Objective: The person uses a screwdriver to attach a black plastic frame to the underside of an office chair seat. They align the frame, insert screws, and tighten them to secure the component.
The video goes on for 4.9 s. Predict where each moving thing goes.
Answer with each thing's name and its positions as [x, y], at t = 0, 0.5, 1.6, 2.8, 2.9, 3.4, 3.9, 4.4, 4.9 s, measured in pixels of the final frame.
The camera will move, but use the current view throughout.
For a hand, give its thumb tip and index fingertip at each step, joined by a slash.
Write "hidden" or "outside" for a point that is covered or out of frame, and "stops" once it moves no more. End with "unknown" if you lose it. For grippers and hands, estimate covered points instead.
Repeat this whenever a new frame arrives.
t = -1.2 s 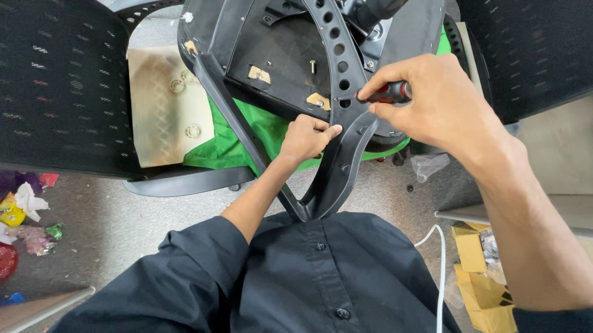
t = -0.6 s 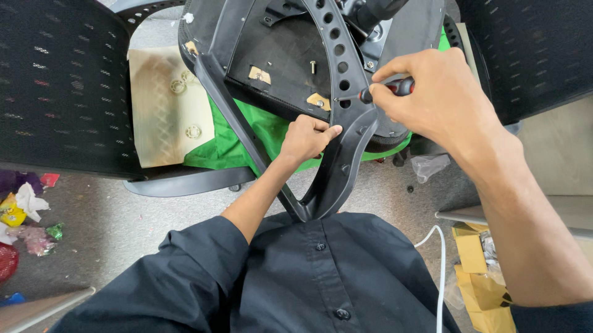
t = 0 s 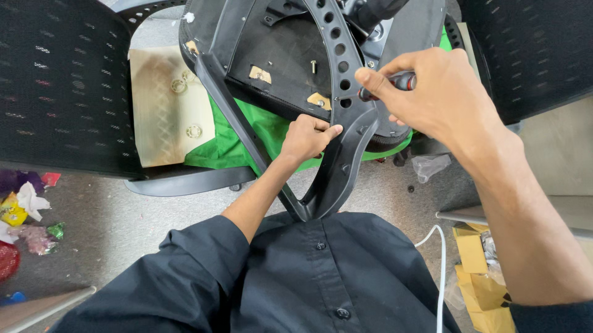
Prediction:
black and red screwdriver: [382, 88] [379, 91] [389, 84] [398, 92] [401, 91] [398, 100] [407, 100] [409, 101] [393, 93]
small metal screw: hidden [336, 99] hidden [339, 92] [340, 89] [336, 98] [306, 79] [280, 62] [271, 58]
left hand: [340, 128]/[333, 136] [340, 128]/[332, 137] [342, 127]/[328, 139] [341, 105]/[328, 86] [340, 106]/[327, 87] [336, 100]/[334, 90] [284, 58]/[283, 50] [276, 67]/[272, 46] [346, 143]/[313, 153]
right hand: [367, 85]/[387, 84] [373, 102]/[374, 80] [364, 91]/[389, 63] [396, 105]/[403, 81] [398, 103]/[408, 78] [395, 112]/[404, 89] [406, 111]/[415, 87] [406, 113]/[418, 88] [406, 100]/[409, 89]

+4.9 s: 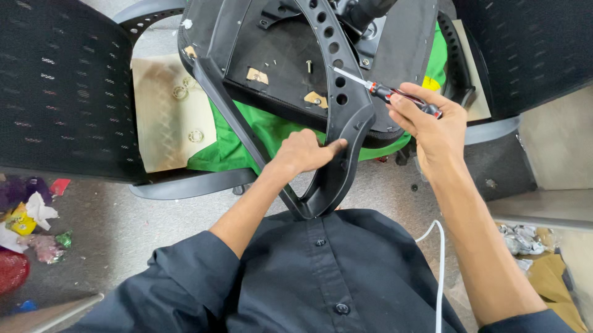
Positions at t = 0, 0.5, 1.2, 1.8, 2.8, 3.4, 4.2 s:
black and red screwdriver: [385, 93] [375, 97] [369, 89] [367, 86] [375, 103] [374, 106] [384, 94]
black plastic armrest frame with holes: [342, 112] [341, 115] [315, 134] [288, 162] [254, 170] [274, 162] [288, 135]
left hand: [343, 144]/[311, 154] [358, 143]/[332, 142] [319, 165]/[308, 154] [271, 194]/[272, 162] [258, 166]/[239, 157] [304, 172]/[283, 151] [296, 158]/[310, 118]
right hand: [398, 99]/[402, 88] [387, 104]/[391, 92] [380, 95]/[385, 82] [378, 95]/[385, 78] [376, 111]/[384, 95] [375, 112]/[382, 97] [386, 105]/[393, 87]

